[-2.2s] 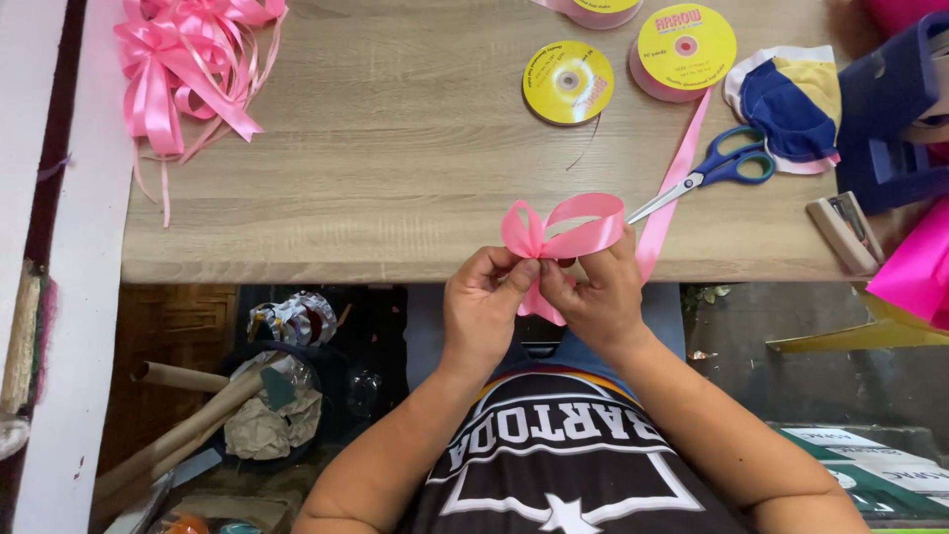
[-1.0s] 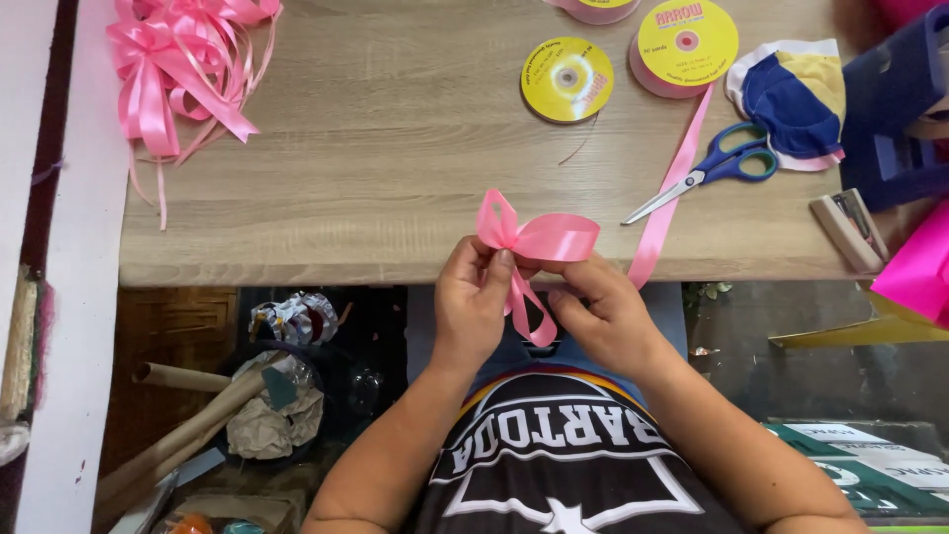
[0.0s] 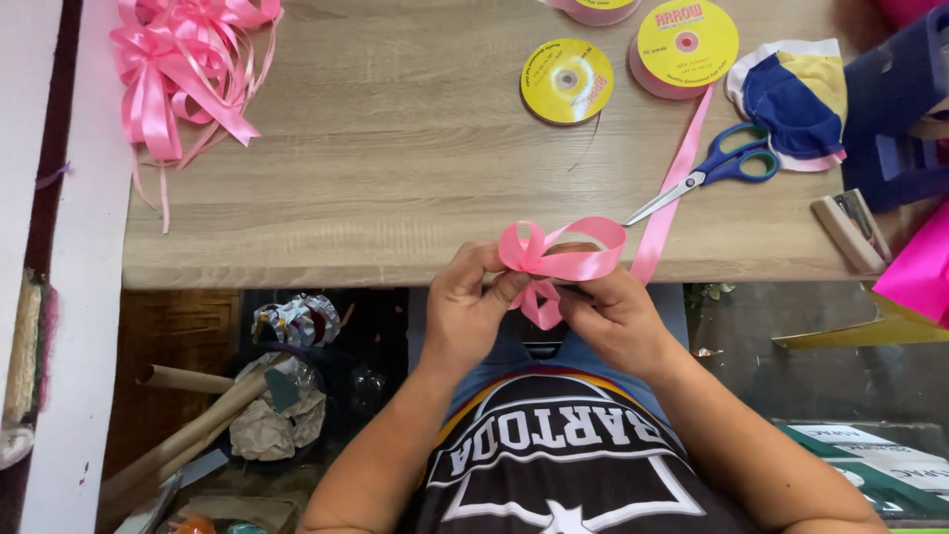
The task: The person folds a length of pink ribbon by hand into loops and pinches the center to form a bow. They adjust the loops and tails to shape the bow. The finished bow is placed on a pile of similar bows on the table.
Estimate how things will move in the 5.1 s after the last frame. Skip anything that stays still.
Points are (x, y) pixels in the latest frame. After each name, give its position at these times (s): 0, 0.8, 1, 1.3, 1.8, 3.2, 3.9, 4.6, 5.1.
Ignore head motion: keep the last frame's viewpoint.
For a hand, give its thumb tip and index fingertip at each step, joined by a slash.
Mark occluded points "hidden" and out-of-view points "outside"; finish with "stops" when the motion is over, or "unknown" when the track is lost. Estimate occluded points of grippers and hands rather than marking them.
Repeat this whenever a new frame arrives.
pink ribbon bow: (531, 270) (512, 266) (540, 287) (523, 263) (519, 245) (501, 246) (437, 226) (449, 235) (406, 241)
left hand: (533, 275)/(523, 260) (507, 265)/(513, 267) (535, 282)/(534, 283) (519, 260)/(525, 261) (513, 237)/(519, 238) (500, 247)/(500, 238) (430, 219)/(434, 217) (445, 230)/(449, 228) (396, 237)/(407, 209)
right hand: (556, 299)/(533, 277) (544, 338)/(574, 335) (587, 304)/(595, 308) (655, 216)/(591, 225) (555, 292)/(544, 297) (572, 261)/(572, 272) (596, 285)/(596, 250) (623, 266)/(611, 276) (681, 314)/(659, 325)

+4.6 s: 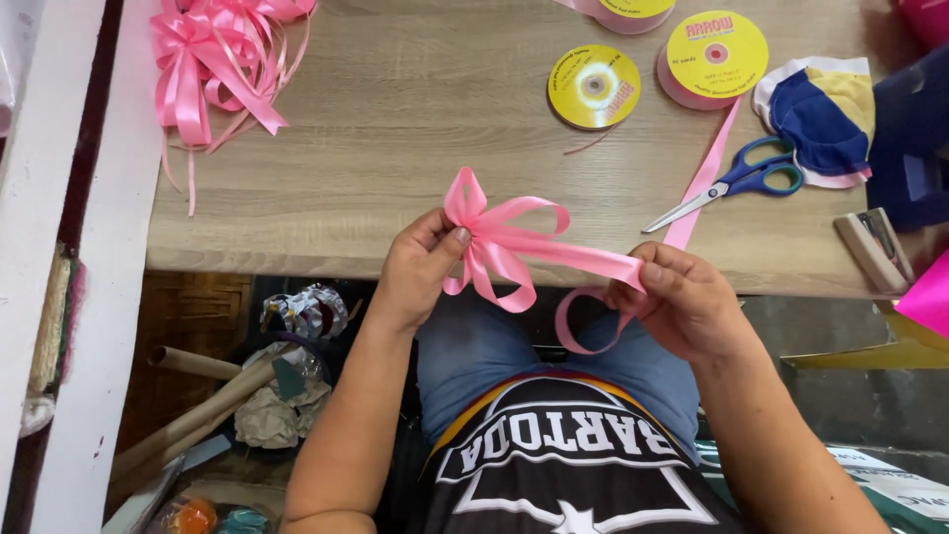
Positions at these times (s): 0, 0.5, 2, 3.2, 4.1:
pink ribbon bow: (473, 233) (432, 235) (535, 246) (523, 245) (560, 282)
left hand: (470, 227)/(473, 225) (421, 232)/(433, 205) (532, 245)/(535, 247) (515, 246)/(516, 251) (557, 284)/(555, 285)
right hand: (645, 272)/(632, 282) (703, 322)/(681, 332) (584, 275)/(586, 279) (628, 249)/(614, 215) (596, 197)/(593, 192)

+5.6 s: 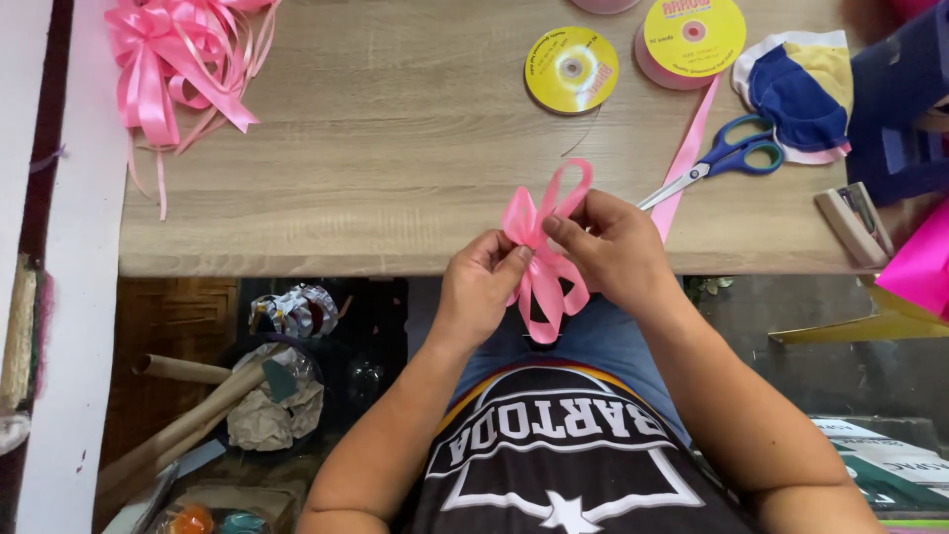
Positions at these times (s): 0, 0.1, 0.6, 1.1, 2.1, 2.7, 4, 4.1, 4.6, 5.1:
pink ribbon bow: (534, 248) (538, 255) (535, 248) (528, 239) (520, 234) (529, 241) stops
left hand: (525, 254)/(528, 253) (535, 261)/(540, 254) (526, 249)/(528, 250) (518, 239)/(521, 245) (508, 239)/(510, 251) (520, 242)/(515, 248) (527, 255)/(533, 254) stops
right hand: (545, 222)/(556, 229) (534, 219)/(548, 224) (545, 252)/(555, 236) (534, 245)/(538, 239) (529, 250)/(530, 237) (538, 253)/(542, 242) (545, 256)/(556, 252) (543, 257)/(558, 255) (539, 246)/(557, 247) (542, 252)/(549, 248)

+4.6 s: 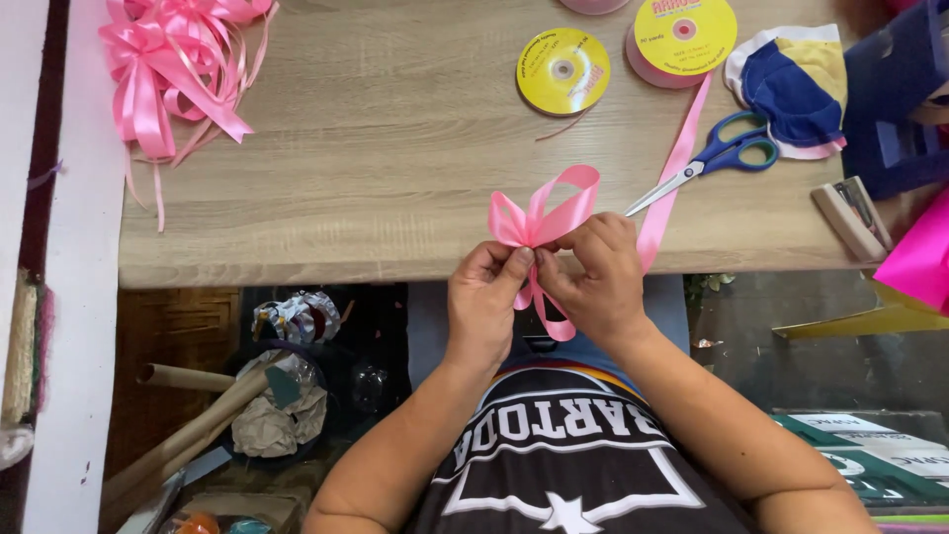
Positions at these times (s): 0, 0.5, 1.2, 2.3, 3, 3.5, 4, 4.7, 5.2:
pink ribbon bow: (532, 246) (529, 247) (518, 243) (524, 244) (497, 248) (496, 243) (485, 247) (495, 248) (476, 226)
left hand: (530, 247)/(530, 259) (525, 250)/(523, 260) (513, 247)/(514, 251) (521, 245)/(513, 244) (496, 245)/(498, 234) (489, 243)/(487, 237) (480, 250)/(479, 241) (493, 250)/(494, 243) (467, 229)/(469, 223)
right hand: (535, 248)/(553, 248) (538, 254)/(545, 250) (562, 276)/(534, 250) (568, 281)/(530, 247) (606, 271)/(587, 235) (620, 261)/(601, 224) (597, 256)/(558, 221) (568, 276)/(526, 268) (574, 262)/(576, 253)

